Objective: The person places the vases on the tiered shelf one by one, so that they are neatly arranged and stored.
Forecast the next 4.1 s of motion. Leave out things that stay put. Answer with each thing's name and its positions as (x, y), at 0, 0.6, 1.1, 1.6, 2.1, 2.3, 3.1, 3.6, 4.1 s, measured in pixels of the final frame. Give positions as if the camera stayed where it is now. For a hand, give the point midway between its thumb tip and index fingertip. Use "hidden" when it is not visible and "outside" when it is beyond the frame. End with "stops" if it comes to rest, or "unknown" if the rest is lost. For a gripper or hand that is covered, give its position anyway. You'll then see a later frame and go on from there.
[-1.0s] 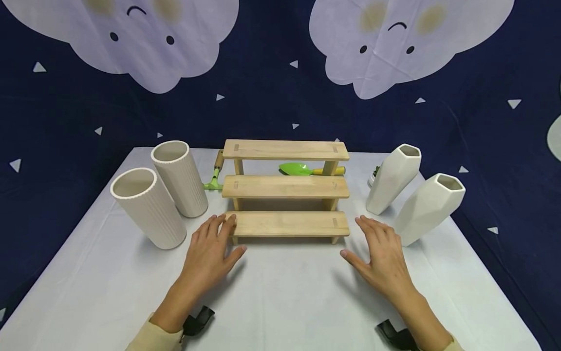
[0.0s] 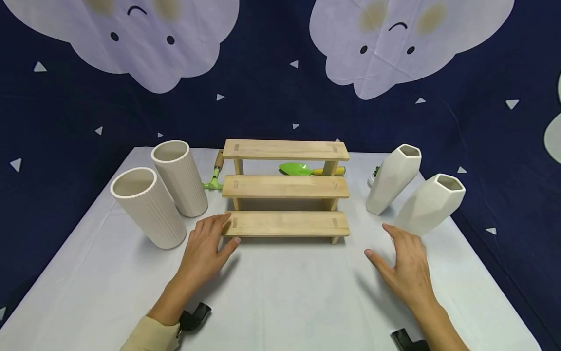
right hand: (378, 241) (394, 241) (407, 239) (417, 237) (425, 237) (430, 237) (437, 231) (434, 221) (431, 217)

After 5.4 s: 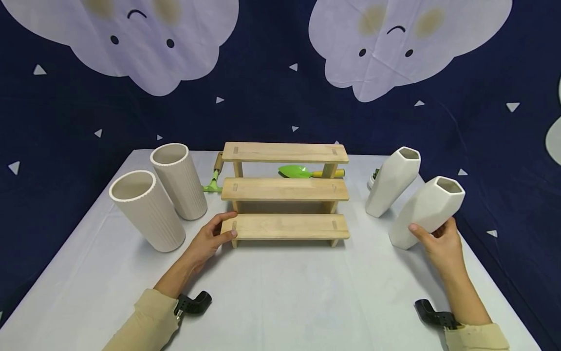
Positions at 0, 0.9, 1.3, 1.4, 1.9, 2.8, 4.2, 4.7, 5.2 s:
white faceted vase: (428, 213) (427, 213) (428, 213) (428, 213) (426, 213) (420, 210) (387, 200) (373, 198) (360, 198)
right hand: (422, 218) (421, 218) (422, 219) (421, 218) (420, 219) (411, 217) (379, 208) (365, 206) (352, 205)

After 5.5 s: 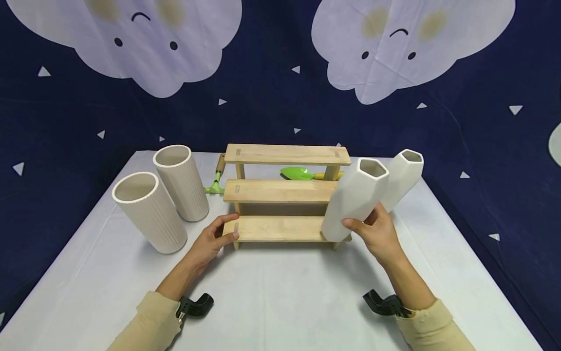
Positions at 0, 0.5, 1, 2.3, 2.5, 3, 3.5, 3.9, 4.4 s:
white faceted vase: (355, 200) (344, 197) (335, 197) (321, 195) stops
right hand: (348, 207) (337, 205) (330, 203) (318, 201) (317, 201) (318, 201) (319, 202) (329, 203) (340, 206)

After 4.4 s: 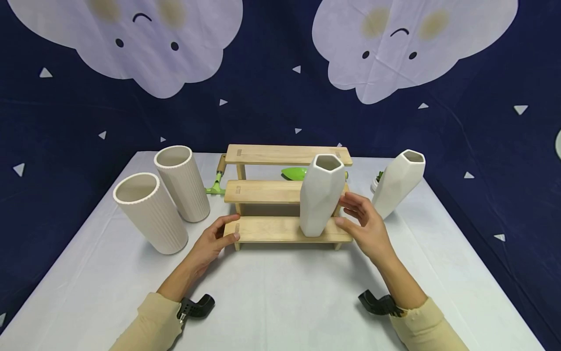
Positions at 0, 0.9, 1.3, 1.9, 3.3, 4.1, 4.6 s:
left hand: (241, 226) (240, 227) (241, 227) (241, 226) (241, 227) (232, 226) (221, 233)
right hand: (342, 207) (345, 220) (342, 222) stops

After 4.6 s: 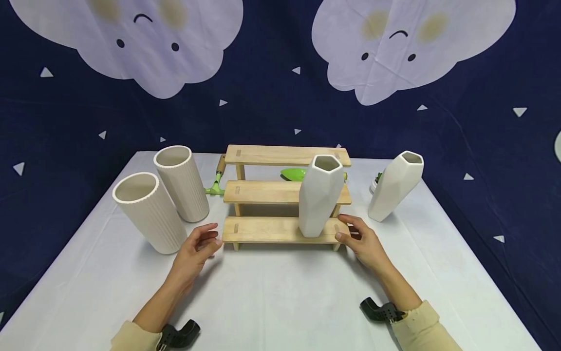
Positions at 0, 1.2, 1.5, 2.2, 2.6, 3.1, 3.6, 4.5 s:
left hand: (220, 233) (177, 245) (160, 244) (140, 230) (144, 220) (151, 218) (154, 213) (155, 211)

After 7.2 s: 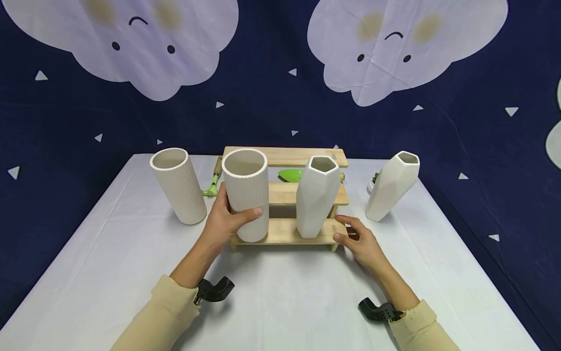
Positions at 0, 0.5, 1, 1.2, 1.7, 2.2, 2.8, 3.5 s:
white ribbed cylindrical vase: (248, 195) (256, 196) (260, 198) stops
left hand: (251, 194) (260, 194) (264, 196) (264, 198) (265, 199) (260, 200) (243, 202) (225, 203)

